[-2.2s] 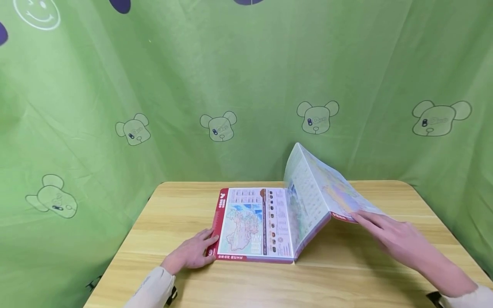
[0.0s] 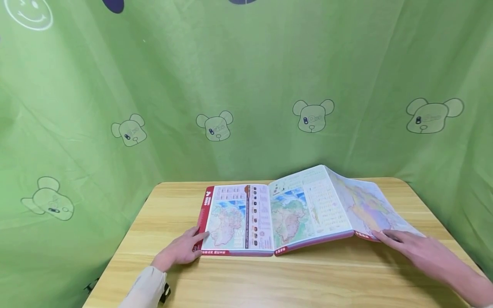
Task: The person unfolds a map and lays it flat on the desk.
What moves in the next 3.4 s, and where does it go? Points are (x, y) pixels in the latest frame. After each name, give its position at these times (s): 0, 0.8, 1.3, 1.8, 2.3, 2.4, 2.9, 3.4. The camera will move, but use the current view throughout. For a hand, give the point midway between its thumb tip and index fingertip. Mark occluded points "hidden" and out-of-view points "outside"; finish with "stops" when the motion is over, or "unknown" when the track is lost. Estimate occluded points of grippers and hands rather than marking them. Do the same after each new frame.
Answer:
right hand: (395, 237) (402, 243) (404, 245) (404, 247) stops

